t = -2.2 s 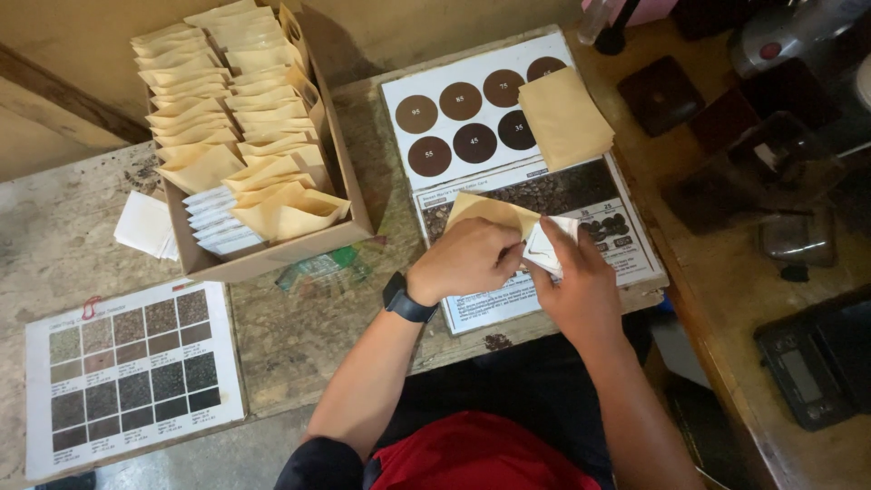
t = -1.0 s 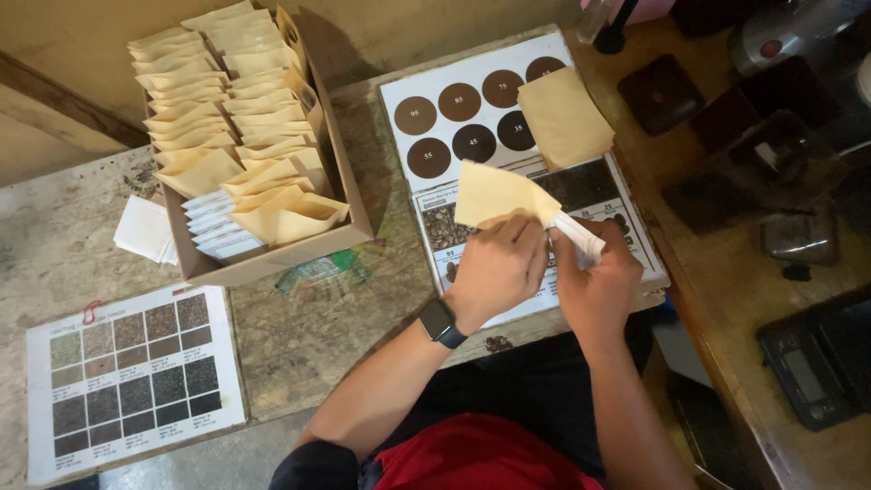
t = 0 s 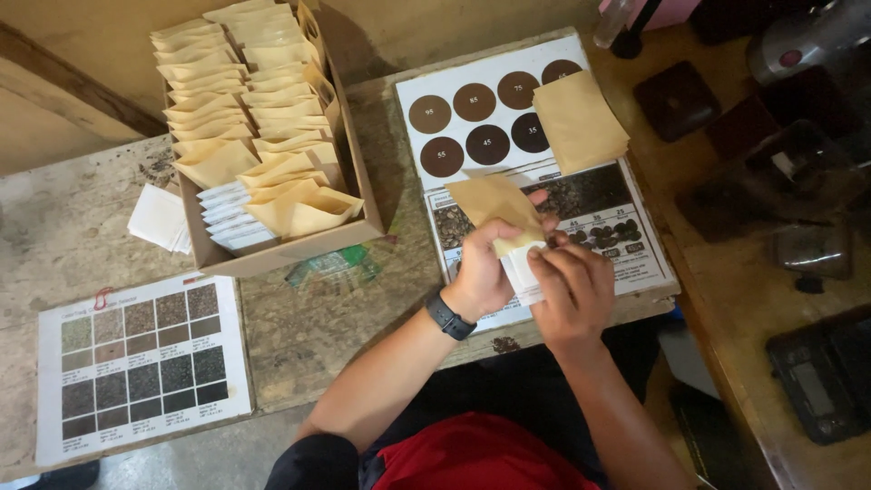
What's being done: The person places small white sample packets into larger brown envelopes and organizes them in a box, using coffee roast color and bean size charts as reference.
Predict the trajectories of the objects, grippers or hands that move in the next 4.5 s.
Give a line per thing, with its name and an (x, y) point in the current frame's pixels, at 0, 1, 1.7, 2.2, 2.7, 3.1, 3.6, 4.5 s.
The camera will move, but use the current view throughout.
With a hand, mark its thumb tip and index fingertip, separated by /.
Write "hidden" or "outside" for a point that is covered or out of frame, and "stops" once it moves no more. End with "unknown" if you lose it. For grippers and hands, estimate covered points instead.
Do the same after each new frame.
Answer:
brown paper envelope: (495, 208) (519, 191) (518, 201) (508, 205) (523, 204) (509, 194) (532, 174) (524, 186)
white sample packet: (525, 272) (584, 239) (578, 238) (569, 243) (563, 246) (569, 246) (584, 239) (561, 248)
left hand: (519, 230)/(547, 192) (564, 239)/(542, 245) (559, 241)/(545, 259) (554, 241)/(542, 256) (549, 239)/(542, 250) (548, 237)/(540, 249) (541, 241)/(536, 249) (538, 232)/(535, 241)
right hand: (533, 250)/(528, 253) (575, 239)/(573, 234) (575, 239)/(572, 215) (563, 241)/(559, 222) (559, 240)/(557, 222) (556, 244)/(556, 223) (574, 251)/(568, 245) (554, 244)/(555, 221)

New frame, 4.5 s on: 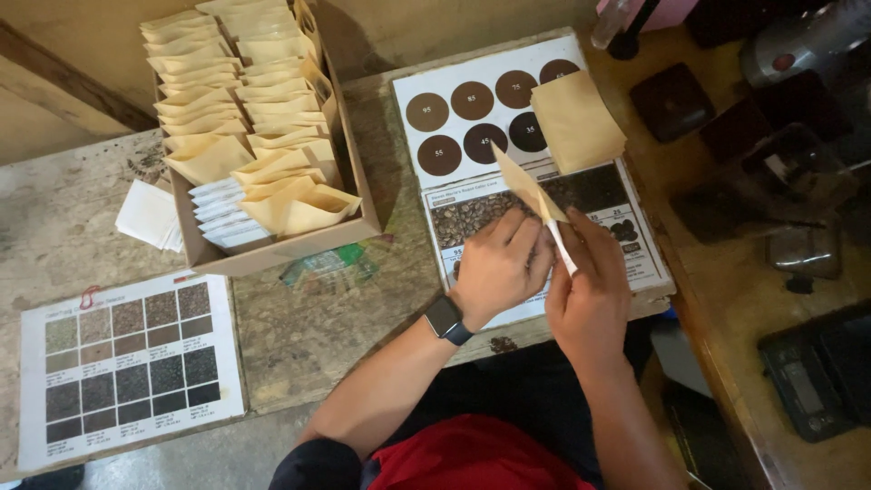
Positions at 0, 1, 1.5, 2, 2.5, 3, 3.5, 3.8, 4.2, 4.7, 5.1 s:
brown paper envelope: (525, 185) (507, 190) (531, 177) (511, 199) (489, 196) (491, 201) (541, 184) (535, 187) (533, 199) (533, 201) (531, 207)
white sample packet: (562, 248) (567, 257) (584, 244) (534, 260) (503, 269) (510, 266) (595, 225) (573, 232) (572, 223) (553, 219) hidden
left hand: (539, 232)/(535, 241) (542, 235)/(534, 240) (548, 240)/(542, 240) (501, 184)/(534, 198) (502, 209)/(526, 196) (512, 216)/(528, 195) (569, 239)/(541, 230) (549, 235)/(542, 245) (554, 242)/(545, 258) stops
right hand: (555, 244)/(557, 221) (555, 244)/(551, 224) (571, 255)/(566, 249) (539, 253)/(535, 236) (520, 261)/(511, 247) (525, 252)/(515, 243) (584, 233)/(569, 253) (571, 242)/(565, 270) (565, 236)/(570, 233) (561, 238)/(556, 222) (562, 237)/(550, 227)

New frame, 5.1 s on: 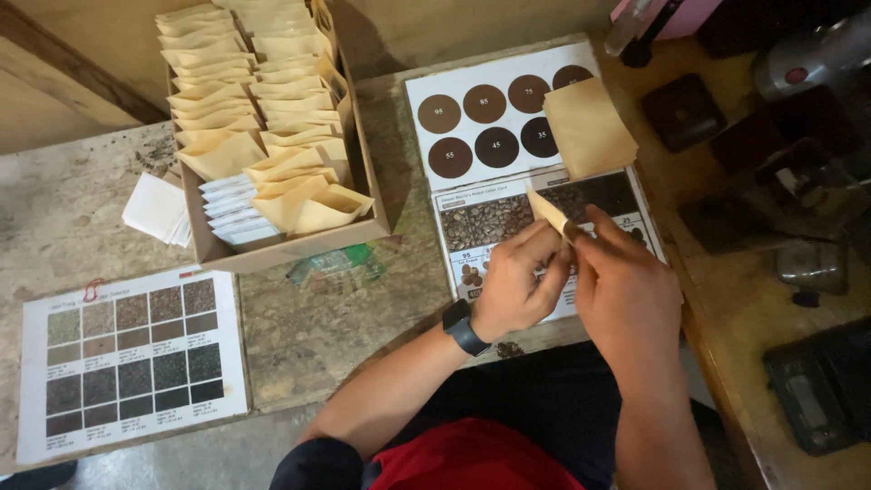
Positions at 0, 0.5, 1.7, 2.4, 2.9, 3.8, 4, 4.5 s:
brown paper envelope: (550, 214) (550, 213) (221, 123) (209, 161) (225, 166) (226, 169) (230, 170) (219, 155)
white sample packet: hidden hidden hidden hidden hidden (243, 198) (243, 198) (178, 168)
left hand: (568, 245)/(560, 268) (567, 258)/(563, 272) (209, 207)/(228, 187) (211, 214)/(218, 199) (222, 199)/(213, 194) (230, 201)/(222, 195) (235, 200)/(224, 194) (139, 160)/(141, 172)
right hand: (580, 245)/(567, 234) (583, 243)/(581, 260) (253, 127)/(252, 106) (223, 157)/(224, 163) (242, 165)/(236, 166) (228, 167)/(223, 164) (236, 168)/(215, 161) (183, 173)/(164, 125)

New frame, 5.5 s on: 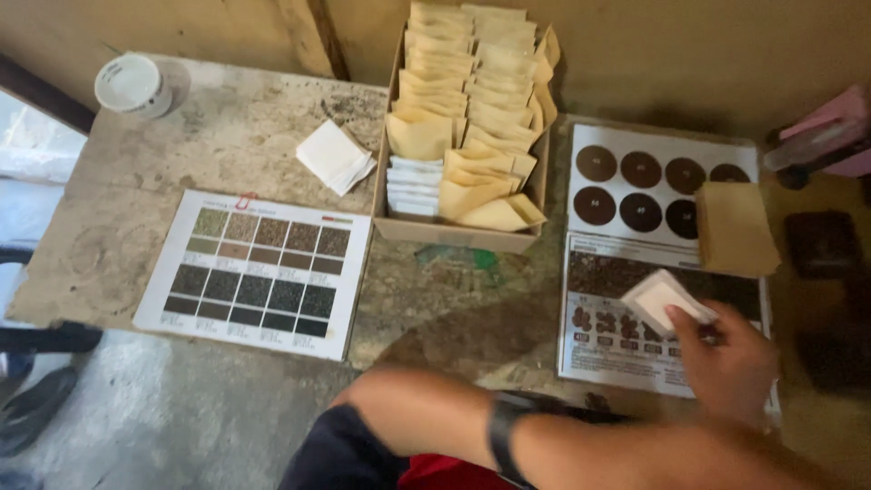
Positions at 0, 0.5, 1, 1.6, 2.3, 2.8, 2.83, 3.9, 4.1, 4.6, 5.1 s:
white sample packet: (666, 302) (725, 344) (746, 355) (743, 348) (778, 361) (766, 360) (761, 358) (798, 352) stops
brown paper envelope: (736, 227) (736, 227) (736, 227) (745, 199) (762, 200) (745, 269) (734, 271) (706, 300) (706, 301) (701, 298) (700, 305)
right hand: (674, 311)/(692, 302) (731, 351)/(745, 353) (748, 351)/(750, 364) (730, 350)/(739, 353) (748, 356)/(758, 356) (736, 352)/(752, 355) (732, 351)/(751, 355) (698, 345)/(699, 327) stops

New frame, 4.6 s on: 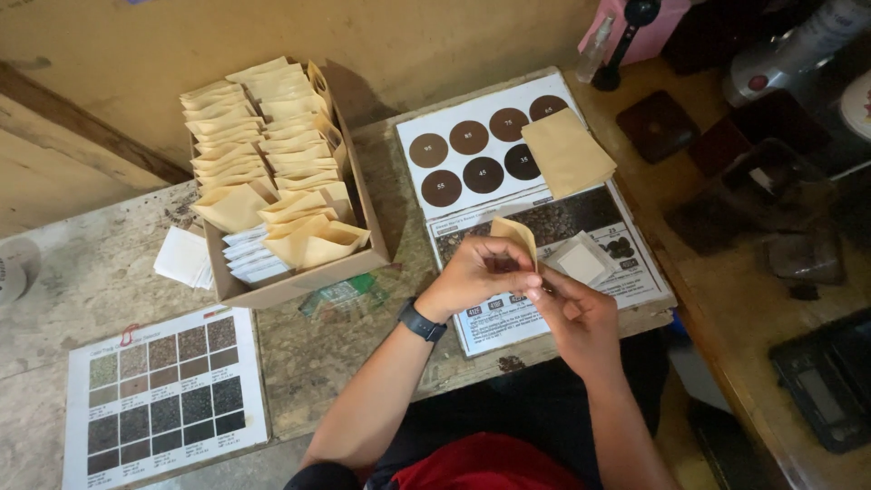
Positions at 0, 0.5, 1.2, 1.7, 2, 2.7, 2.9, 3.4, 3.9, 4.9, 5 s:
brown paper envelope: (517, 241) (519, 248) (516, 248) (517, 250) (504, 242) (532, 263) (530, 264) (537, 265) (531, 268) (540, 284) (540, 284)
left hand: (540, 281)/(535, 269) (538, 279)/(529, 272) (539, 285)/(528, 278) (541, 286)/(532, 278) (536, 276)/(521, 287) (541, 292)/(547, 230) (534, 285)/(536, 222) (528, 279)/(528, 223) (538, 283)/(533, 232) (533, 281)/(542, 245) (532, 282)/(541, 247)
right hand: (530, 293)/(530, 267) (536, 288)/(529, 270) (533, 291)/(531, 276) (544, 282)/(537, 275) (543, 277)/(543, 278) (549, 276)/(538, 266) (541, 282)/(534, 274) (533, 286)/(536, 282) (524, 285)/(530, 289) (568, 292)/(559, 310) (563, 295)/(561, 313)

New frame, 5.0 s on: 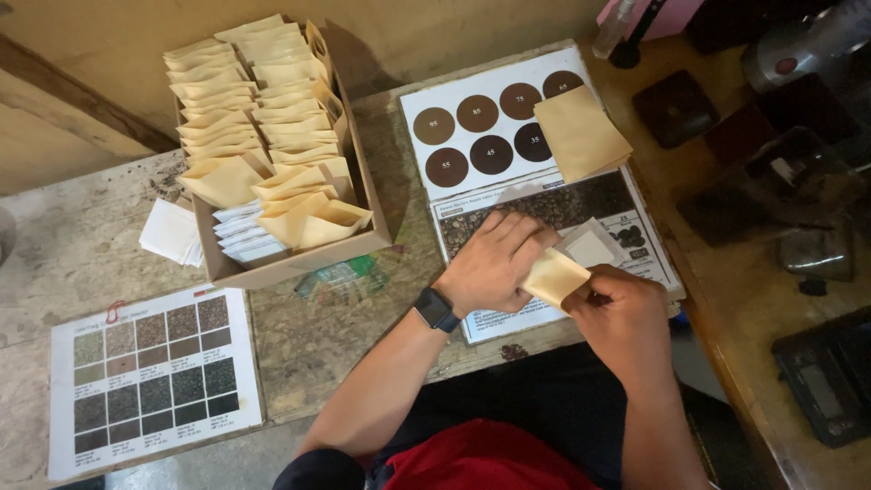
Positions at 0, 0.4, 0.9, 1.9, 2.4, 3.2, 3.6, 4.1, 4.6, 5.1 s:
white sample packet: (591, 246) (591, 246) (592, 254) (617, 284) (619, 285) (617, 288) (608, 270) (611, 265) (503, 285) (502, 275)
brown paper envelope: (555, 276) (543, 263) (538, 256) (538, 255) (542, 260) (549, 267) (553, 268) (557, 254) (504, 224) (481, 218)
left hand: (542, 272)/(555, 236) (533, 275)/(539, 226) (535, 262)/(542, 219) (531, 267)/(535, 216) (531, 270)/(536, 217) (524, 266)/(542, 220) (534, 257)/(547, 231) (552, 270)/(552, 196) (490, 201)/(521, 193) (485, 224)/(520, 190)
right hand: (576, 287)/(572, 306) (628, 255)/(626, 252) (571, 268)/(607, 240) (613, 281)/(620, 265) (613, 283)/(618, 266) (605, 287)/(613, 281) (585, 271)/(596, 271) (589, 261)/(606, 254) (514, 276)/(513, 277) (519, 280)/(509, 274)

